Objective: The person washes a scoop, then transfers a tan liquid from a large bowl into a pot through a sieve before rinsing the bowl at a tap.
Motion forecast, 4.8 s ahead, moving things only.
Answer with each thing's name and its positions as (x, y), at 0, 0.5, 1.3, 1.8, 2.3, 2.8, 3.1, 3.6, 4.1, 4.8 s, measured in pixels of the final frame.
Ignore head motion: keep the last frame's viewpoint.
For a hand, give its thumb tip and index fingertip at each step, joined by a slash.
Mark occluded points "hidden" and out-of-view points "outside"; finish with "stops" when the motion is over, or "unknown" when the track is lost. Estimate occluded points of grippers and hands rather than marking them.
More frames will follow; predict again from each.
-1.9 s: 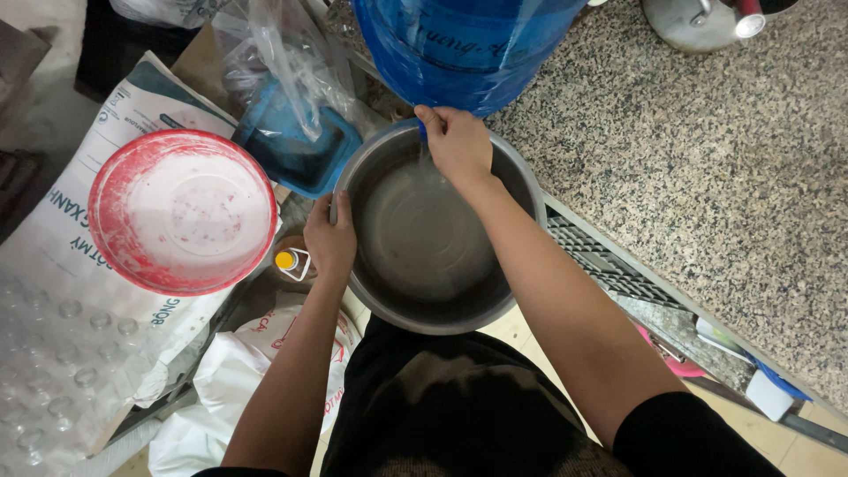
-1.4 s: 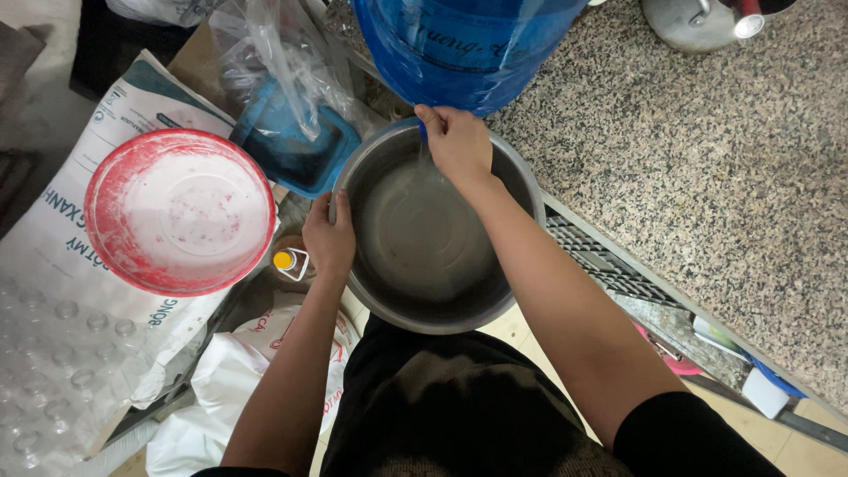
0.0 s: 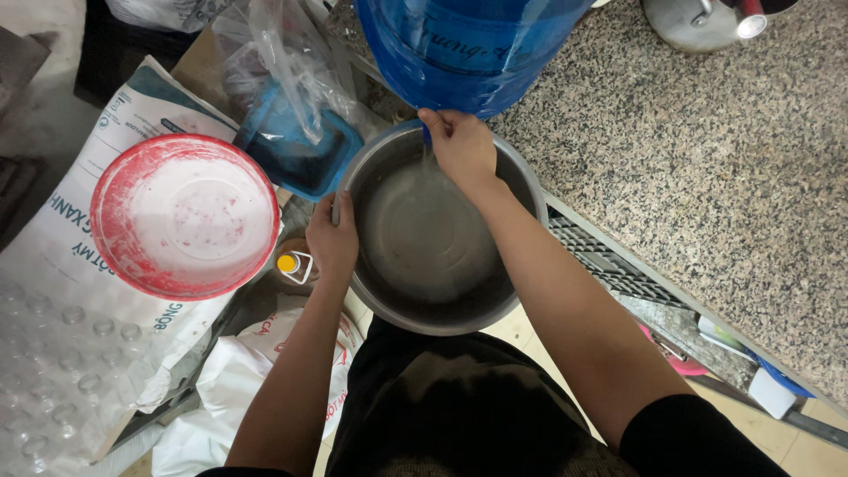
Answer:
right hand: (421, 109)/(435, 133) (420, 110)/(432, 133) (420, 111)/(433, 134) (422, 110)/(435, 134) (422, 109)/(435, 137) (424, 110)/(439, 135) (425, 111)/(440, 136) (423, 109)/(442, 139) (425, 113)/(438, 133) (551, 230)/(542, 229)

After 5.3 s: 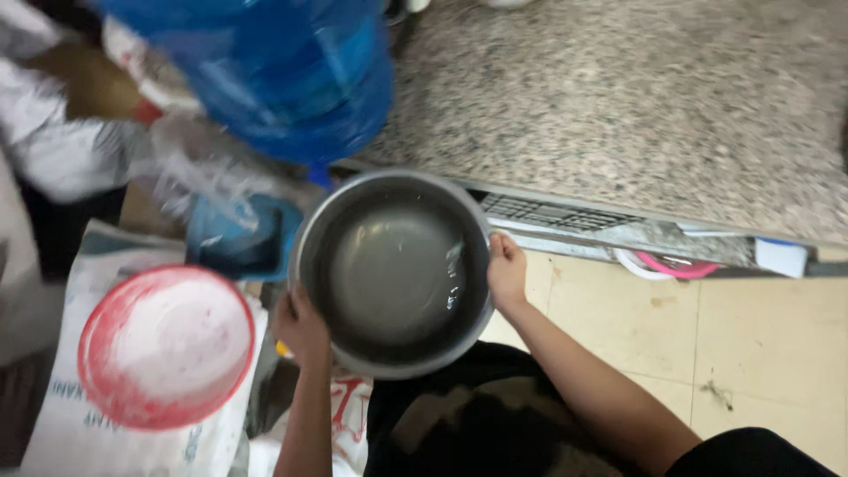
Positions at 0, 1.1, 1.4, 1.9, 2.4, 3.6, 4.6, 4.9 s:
large steel bowl: (394, 273) outside outside outside outside outside outside outside
left hand: (298, 287)/(299, 293) outside outside outside outside unknown
right hand: (495, 237)/(485, 239) outside outside outside outside outside outside outside

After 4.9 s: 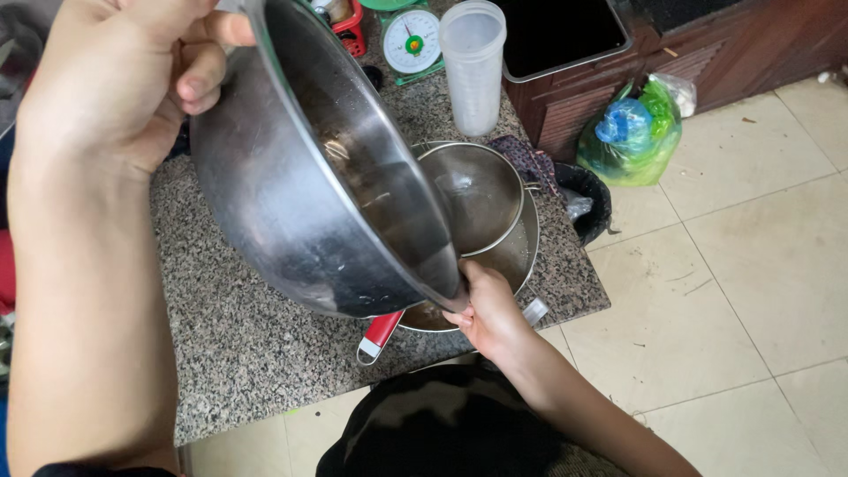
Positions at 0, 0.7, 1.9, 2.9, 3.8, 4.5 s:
large steel bowl: (325, 172) (351, 176) (398, 175) (234, 307) (296, 349) (353, 416)
red-handled sieve: (473, 197) (473, 197) (473, 197) (515, 184) (307, 337) (307, 337)
aluminium two-handled pot: (488, 249) (488, 249) (488, 249) (488, 249) (484, 217) (464, 204)
left hand: outside (251, 48)/outside (402, 103)/outside (223, 409)/(233, 410) (257, 421)/(258, 406) outside/(324, 463)
right hand: (462, 262)/(449, 272) (464, 266)/(451, 271) (466, 261)/(462, 264) (426, 281)/(469, 236) (525, 284)/(516, 268) (479, 318)/(489, 295)

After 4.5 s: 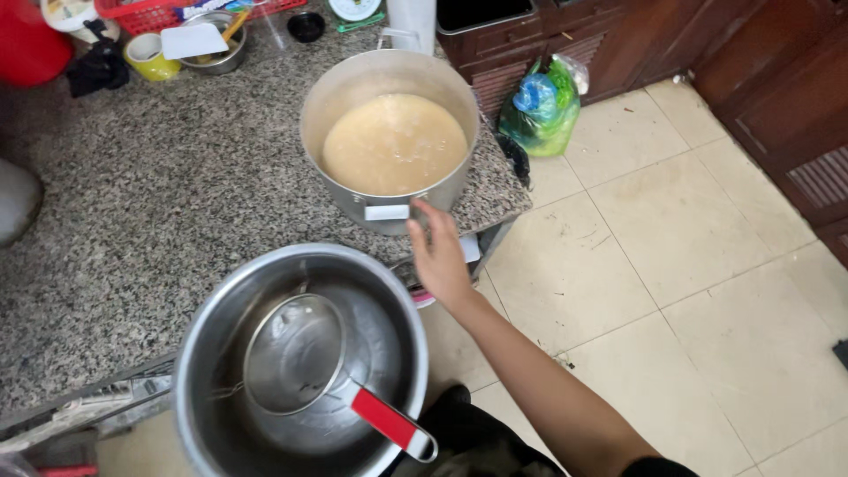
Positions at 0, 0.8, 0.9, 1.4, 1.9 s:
large steel bowl: (301, 367) (588, 293) (642, 279) (830, 191) outside
left hand: (285, 428)/(275, 418) (520, 301)/(513, 286) (562, 285)/(555, 269) (734, 189)/(728, 180) outside
right hand: (415, 228)/(422, 209) outside outside outside outside

